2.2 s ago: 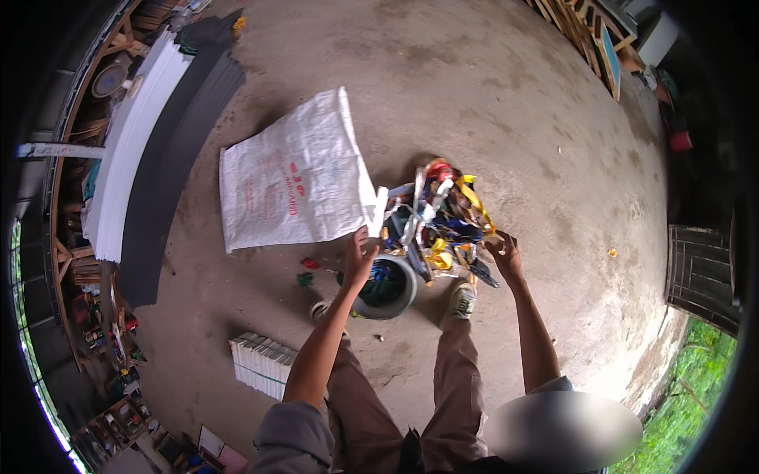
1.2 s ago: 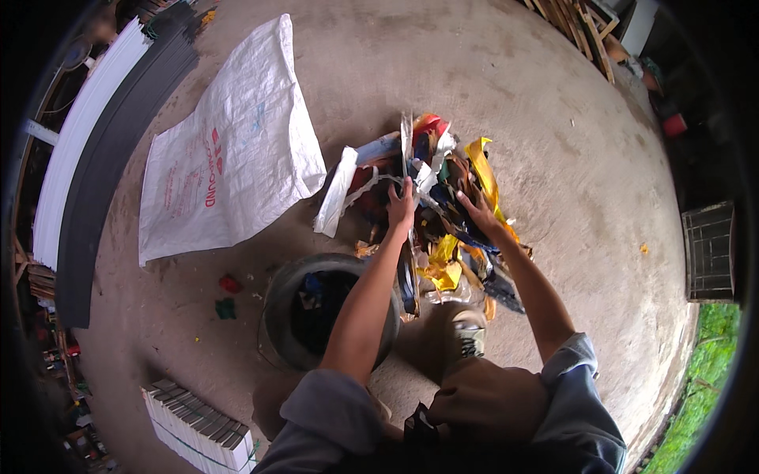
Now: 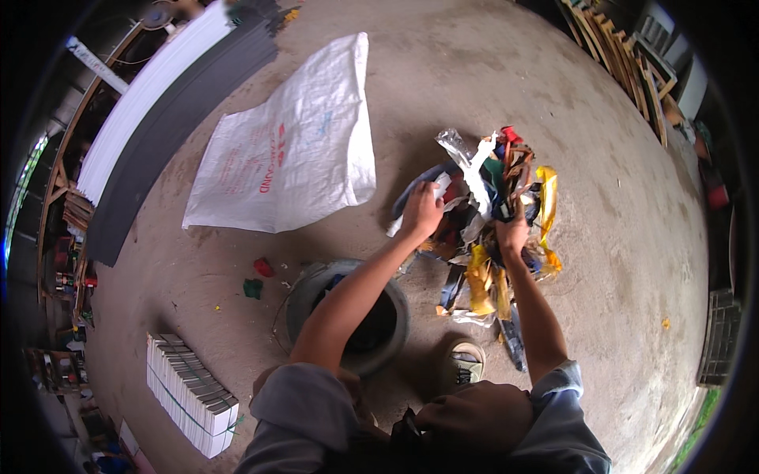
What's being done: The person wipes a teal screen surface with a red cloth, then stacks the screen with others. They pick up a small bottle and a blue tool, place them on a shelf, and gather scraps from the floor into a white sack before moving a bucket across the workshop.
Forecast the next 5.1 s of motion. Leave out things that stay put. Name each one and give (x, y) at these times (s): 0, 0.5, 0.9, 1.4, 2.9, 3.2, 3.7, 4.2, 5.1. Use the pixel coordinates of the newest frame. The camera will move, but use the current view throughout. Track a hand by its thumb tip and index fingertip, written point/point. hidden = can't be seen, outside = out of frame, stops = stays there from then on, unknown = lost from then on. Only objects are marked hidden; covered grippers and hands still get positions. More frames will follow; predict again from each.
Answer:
white woven sack with red print: (291, 148) (291, 148) (321, 143) (286, 164) (298, 163) (274, 154) (278, 157) (201, 203) (227, 202)
large bundle of multicolored scrap strips: (486, 219) (493, 173) (551, 141) (434, 170) (407, 171) (371, 129) (386, 144) (245, 145) (286, 190)
left hand: (439, 198)/(435, 186) (351, 152)/(342, 138) (395, 126)/(396, 111) (319, 164)/(316, 150) (353, 172)/(360, 165) (322, 139)/(329, 135) (314, 143)/(319, 139) (178, 160)/(186, 155) (331, 221)/(329, 200)
right hand: (492, 215)/(516, 191) (510, 177)/(536, 140) (571, 148)/(600, 120) (416, 173)/(390, 140) (412, 163)/(408, 163) (330, 135)/(328, 130) (439, 169)/(455, 163) (278, 136)/(285, 123) (395, 217)/(391, 192)

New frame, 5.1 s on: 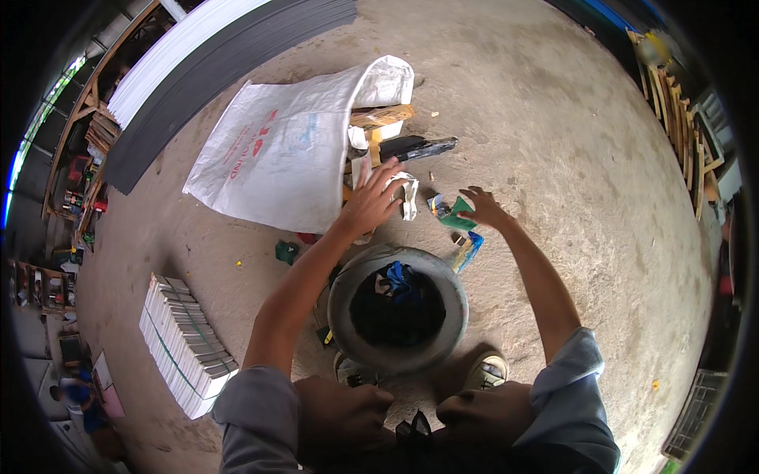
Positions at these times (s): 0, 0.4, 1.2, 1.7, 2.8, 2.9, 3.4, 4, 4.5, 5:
gray bucket with cloth scraps: (397, 309) (397, 309) (408, 301) (529, 216) stops
green and blue tape scraps: (458, 223) (459, 223) (505, 230) (586, 221) (364, 190) stops
left hand: (398, 204)/(403, 183) (413, 219)/(412, 219) (428, 252)/(431, 235) (488, 197)/(475, 176) (352, 189)/(356, 165) (356, 189)/(357, 165) (362, 183)/(362, 167) (344, 210)/(346, 181) (352, 205)/(346, 177) (346, 209)/(339, 181)
right hand: (453, 216)/(454, 190) (436, 257)/(432, 228) (506, 220)/(504, 212) (577, 212)/(585, 203) (368, 168)/(366, 159) (373, 167)/(378, 154) (369, 164)/(379, 148) (405, 191)/(439, 185) (402, 164)/(394, 172) (392, 169)/(397, 169)

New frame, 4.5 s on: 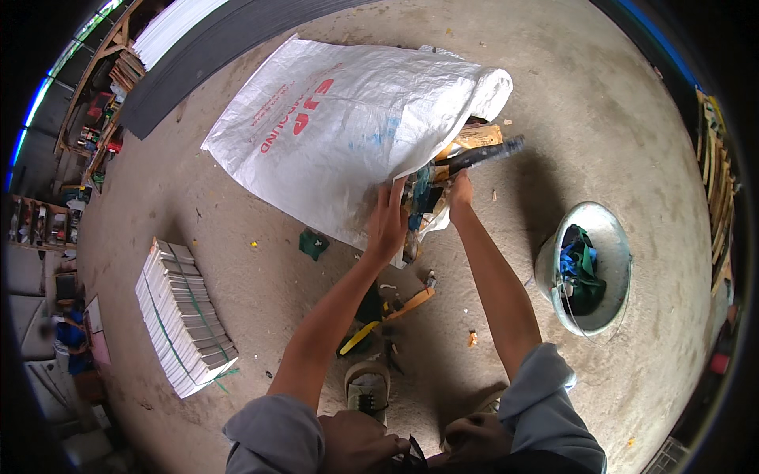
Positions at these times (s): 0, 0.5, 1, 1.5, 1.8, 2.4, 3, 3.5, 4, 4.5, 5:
white woven sack with red print: (344, 124) (338, 128) (332, 127) outside hidden hidden (94, 67) outside outside (405, 73) (421, 119)
large bundle of multicolored scrap strips: (441, 172) (441, 172) (436, 129) hidden hidden hidden hidden hidden hidden hidden hidden
green and blue tape scraps: (419, 196) (419, 196) (412, 172) hidden hidden hidden hidden hidden hidden hidden hidden
left hand: (404, 209)/(405, 176) (396, 211)/(396, 178) (381, 179)/(373, 113) unknown
right hand: (464, 169)/(451, 174) (451, 172)/(455, 171) (458, 133)/(462, 136) unknown

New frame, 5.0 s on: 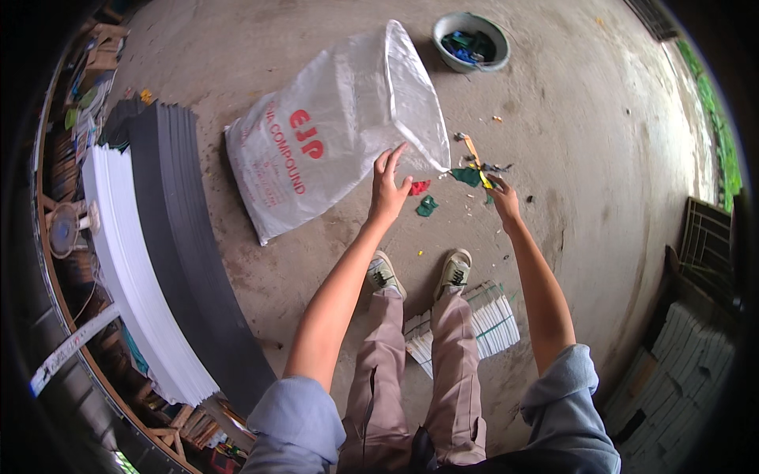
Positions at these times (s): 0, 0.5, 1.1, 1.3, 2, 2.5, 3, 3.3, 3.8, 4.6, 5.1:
handful of green, red and yellow scraps: (465, 180) (465, 180) (471, 174) (473, 169) (478, 173) (482, 185) (484, 187) (481, 185) (478, 181) (478, 178) (496, 163)
tan tape strip: (471, 148) (471, 148) (471, 148) (471, 148) hidden hidden (479, 159) (482, 161) (479, 159) (477, 166) (471, 154)
left hand: (409, 180)/(402, 146) (428, 211)/(414, 191) (445, 180)/(445, 176) (465, 166)/(457, 151) (478, 162)/(482, 151) (483, 160)/(490, 155) (483, 166)/(486, 165) (475, 170)/(476, 160) (469, 180)/(477, 160) (474, 177)/(470, 169) (471, 189)/(468, 183)
right hand: (487, 191)/(488, 175) (488, 208)/(501, 196) (503, 186)/(505, 179) (505, 167)/(514, 160) (479, 169)/(483, 157) (523, 189)/(534, 187) (529, 200)/(533, 192) (513, 178)/(523, 172) (469, 197)/(486, 165) (482, 182)/(479, 171) (498, 162)/(503, 155)

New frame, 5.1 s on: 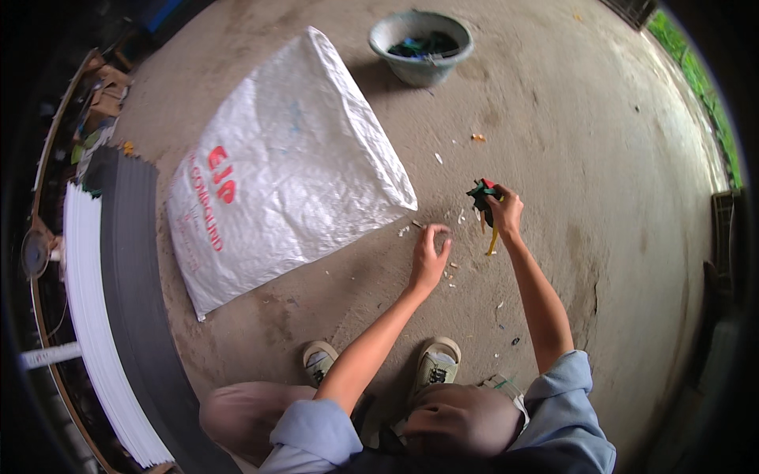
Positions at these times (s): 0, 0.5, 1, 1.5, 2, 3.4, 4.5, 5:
white woven sack with red print: (285, 178) (285, 178) (261, 185) (258, 170) (271, 175) (281, 179) stops
handful of green, red and yellow scraps: (484, 199) (456, 112) (339, 173) (350, 176) hidden hidden hidden hidden
tan tape strip: (449, 193) (436, 176) (422, 157) (422, 157) (418, 165) (434, 165) hidden hidden
left hand: (450, 241)/(443, 231) (381, 157)/(342, 126) (333, 187)/(313, 163) (338, 184)/(323, 153) (372, 183)/(370, 174) (430, 147)/(420, 140) (389, 188)/(381, 165) (414, 223)/(416, 208)
right hand: (487, 196)/(492, 186) (459, 108)/(469, 98) (346, 166)/(344, 152) (362, 166)/(360, 157) (430, 165)/(423, 163) (447, 156)/(448, 155) (475, 207)/(473, 187) (477, 228)/(468, 216)

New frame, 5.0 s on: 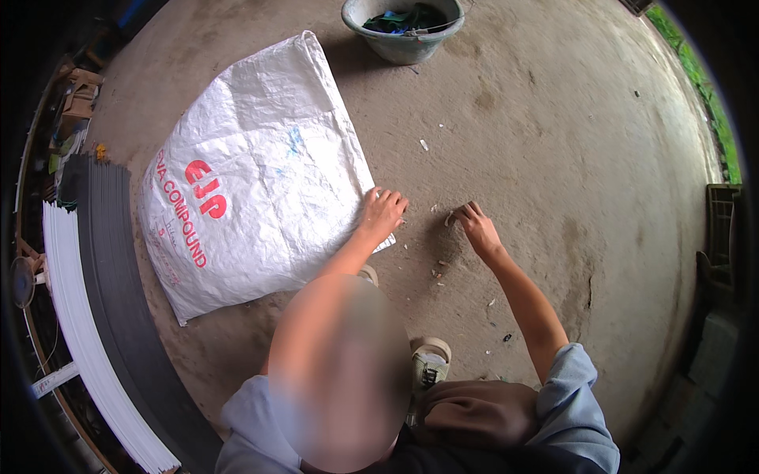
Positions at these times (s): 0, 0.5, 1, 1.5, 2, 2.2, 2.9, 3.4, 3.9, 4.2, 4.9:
white woven sack with red print: (259, 180) (259, 180) (255, 178) (257, 179) (204, 169) (98, 144) hidden hidden hidden hidden hidden
handful of green, red and yellow scraps: hidden hidden hidden hidden (259, 186) (71, 179) hidden hidden hidden hidden hidden
tan tape strip: hidden hidden (352, 183) (342, 158) (279, 143) (92, 148) hidden hidden hidden hidden hidden
left hand: (400, 220)/(402, 206) (400, 217)/(401, 209) (346, 173)/(341, 176) (345, 189)/(351, 175) (215, 207)/(205, 190) (51, 223)/(38, 208) unknown
right hand: (466, 224)/(456, 212) (455, 228)/(447, 216) (409, 172)/(404, 169) (372, 163)/(377, 156) (297, 127)/(313, 122) (107, 84)/(130, 64) unknown

